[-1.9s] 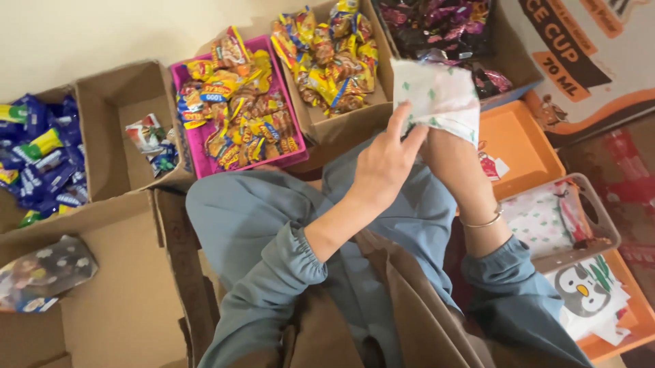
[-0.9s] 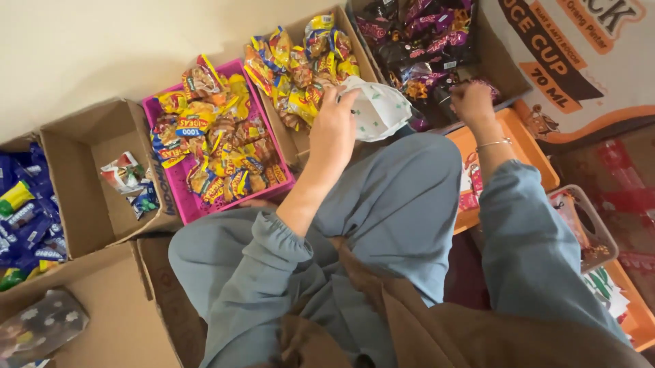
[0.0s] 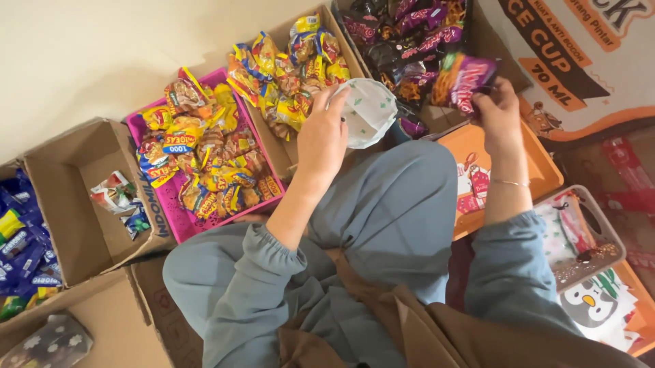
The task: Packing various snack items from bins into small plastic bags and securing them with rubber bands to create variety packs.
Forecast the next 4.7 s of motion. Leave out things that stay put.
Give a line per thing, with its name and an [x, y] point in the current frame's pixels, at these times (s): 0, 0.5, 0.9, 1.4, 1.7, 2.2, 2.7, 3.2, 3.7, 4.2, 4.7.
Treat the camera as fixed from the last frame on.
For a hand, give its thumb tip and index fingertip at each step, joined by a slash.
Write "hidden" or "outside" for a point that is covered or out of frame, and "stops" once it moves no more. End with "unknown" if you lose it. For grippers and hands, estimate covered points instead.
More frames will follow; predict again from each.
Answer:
white drawstring bag with green print: [366, 112] [369, 154] [264, 139] [217, 179] [188, 186] [241, 182] [171, 199] [172, 213] [163, 213] [135, 232] [143, 234]
purple and black snack packet: [463, 82] [413, 132] [328, 192] [262, 226] [243, 227] [227, 228] [124, 241] [128, 243] [107, 252] [84, 261] [58, 272]
yellow snack packet with blue price label: hidden hidden hidden hidden hidden hidden hidden [251, 168] [171, 203] [165, 226] [150, 240]
left hand: [340, 125]/[348, 90] [345, 144]/[359, 114] [291, 160]/[307, 131] [270, 196]/[283, 168] [252, 210]/[265, 176] [256, 226]/[260, 186] [151, 228]/[130, 193] [161, 237]/[131, 210] [168, 228]/[140, 198] [177, 233]/[152, 205] [138, 255]/[100, 229]
right hand: [478, 94]/[484, 79] [412, 139]/[434, 111] [363, 182]/[360, 147] [303, 197]/[284, 169] [292, 213]/[268, 181] [290, 159]/[292, 161] [184, 150]/[177, 145] [248, 181]/[249, 166] [196, 216]/[177, 184] [184, 240]/[171, 235] [172, 222]/[141, 218]

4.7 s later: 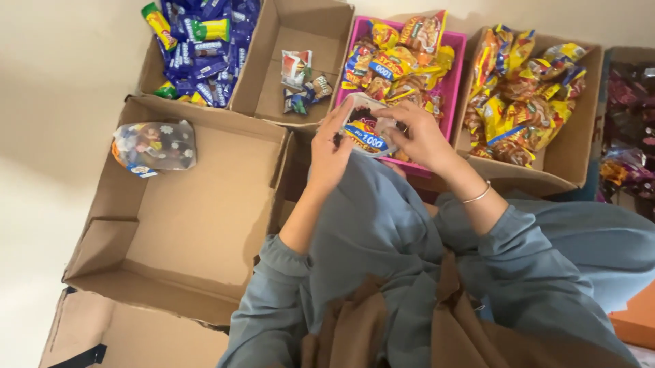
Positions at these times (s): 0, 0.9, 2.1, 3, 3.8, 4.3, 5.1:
white drawstring bag with green print: [366, 128] [295, 72] [305, 64] [305, 66] [287, 70] [296, 68] [307, 84]
purple and black snack packet: [362, 116] [287, 64] [296, 57] [295, 60] hidden hidden hidden
yellow snack packet with blue price label: [366, 137] [295, 84] [303, 75] [303, 78] [297, 75] [309, 79] [311, 95]
small blue and white snack packet: [297, 101] hidden hidden hidden outside [311, 61] [309, 75]
left hand: [348, 141]/[352, 101] [280, 95]/[269, 48] [290, 85]/[281, 43] [290, 86]/[280, 45] [288, 79]/[276, 35] [301, 87]/[293, 40] [300, 99]/[295, 56]
right hand: [386, 135]/[375, 114] [332, 109]/[323, 92] [325, 108]/[318, 93] [325, 100]/[322, 85] outside [336, 75]/[325, 52] [325, 92]/[316, 75]

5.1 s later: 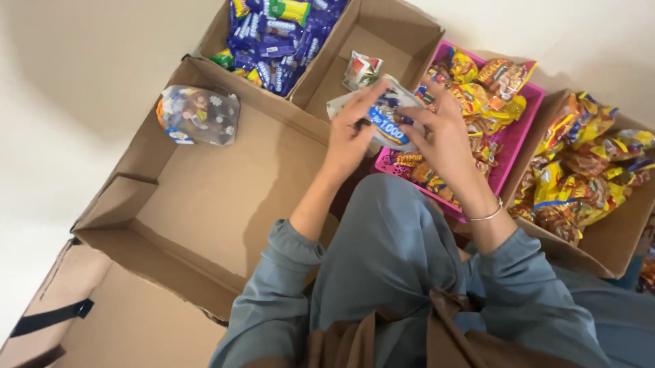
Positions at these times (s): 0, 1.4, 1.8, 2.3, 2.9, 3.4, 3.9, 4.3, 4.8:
white drawstring bag with green print: [387, 114] [334, 68] [332, 72] [332, 74] [407, 137] [521, 262] outside outside outside
yellow snack packet with blue price label: [387, 126] [338, 76] [336, 81] [336, 84] [401, 154] [484, 248] outside hidden hidden
small blue and white snack packet: [391, 105] [336, 62] [334, 68] hidden hidden hidden hidden hidden hidden
blue Goriorio cookie packet: hidden [274, 45] [275, 48] [324, 65] [404, 136] [517, 257] outside outside hidden
left hand: [373, 127]/[387, 86] [267, 64]/[262, 49] [266, 63]/[265, 51] [300, 68]/[302, 62] [397, 142]/[389, 127] [496, 242]/[513, 228] [573, 353]/[584, 332] [599, 345]/[604, 342] outside
right hand: [401, 126]/[399, 108] [362, 68]/[347, 47] [361, 73]/[344, 55] [361, 72]/[345, 52] [418, 152]/[420, 123] [539, 262]/[557, 249] outside outside outside

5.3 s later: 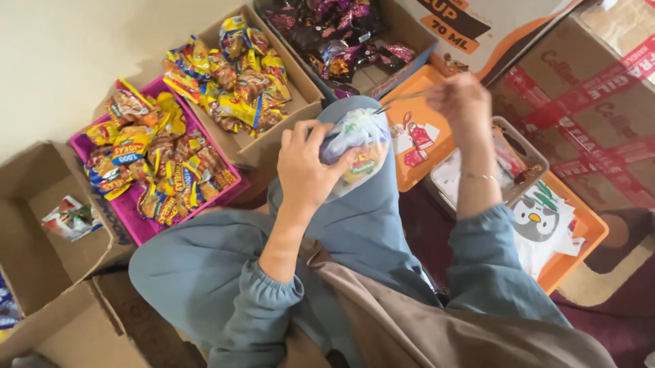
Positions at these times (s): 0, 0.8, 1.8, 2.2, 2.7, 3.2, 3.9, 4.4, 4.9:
white drawstring bag with green print: [356, 149] [350, 152] [311, 153] [313, 153] [321, 156] [325, 159] [324, 137] [298, 155] [312, 171]
red and white gift tag: [418, 141] [411, 139] [379, 138] [375, 135] [373, 149] [380, 138] [346, 158] [316, 175] [309, 178]
left hand: [362, 153]/[335, 130] [349, 155]/[326, 136] [312, 155]/[287, 140] [315, 160]/[291, 142] [324, 165]/[302, 144] [326, 162]/[305, 136] [299, 111]/[306, 116] [312, 119]/[317, 111] [305, 117]/[310, 119]
right hand: [464, 75]/[454, 83] [422, 129]/[422, 121] [362, 141]/[371, 126] [367, 128]/[373, 126] [375, 129]/[371, 112] [359, 131]/[358, 122] [355, 104]/[341, 107] [341, 91]/[310, 105] [311, 72]/[304, 58]

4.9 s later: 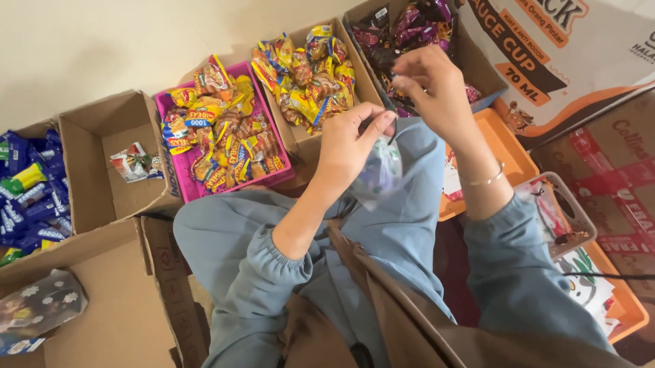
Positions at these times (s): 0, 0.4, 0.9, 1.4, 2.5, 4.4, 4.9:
white drawstring bag with green print: [379, 169] [375, 153] [372, 159] [373, 148] [324, 158] [11, 352] [18, 361]
red and white gift tag: [377, 173] [370, 175] [362, 177] [363, 170] [335, 153] outside outside
filled gray bag with daisy print: [39, 309] [39, 309] [39, 309] [39, 309] [39, 309] [39, 309] outside
left hand: [388, 119]/[391, 122] [374, 108]/[369, 96] [368, 110]/[374, 113] [365, 110]/[367, 110] [313, 148]/[302, 127] [79, 314]/[52, 343] [81, 284]/[78, 285]
right hand: [401, 83]/[400, 69] [375, 118]/[380, 111] [385, 108]/[378, 113] [415, 120]/[413, 133] [398, 73]/[387, 77] unknown

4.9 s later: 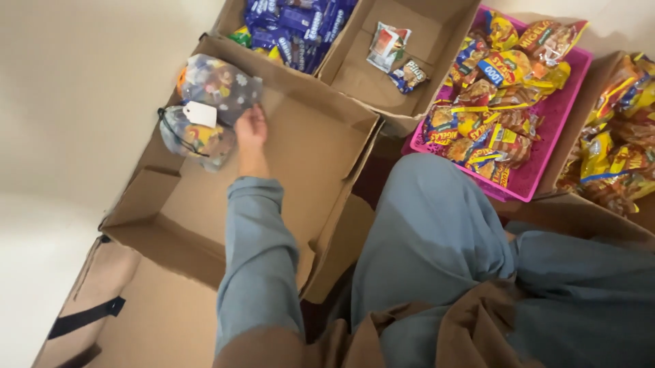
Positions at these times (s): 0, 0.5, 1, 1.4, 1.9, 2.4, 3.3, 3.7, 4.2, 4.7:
left hand: [251, 106]/[248, 104] [291, 106]/[285, 96] [460, 169]/[477, 167] [453, 172]/[461, 179] [487, 200]/[500, 203] outside outside outside outside outside

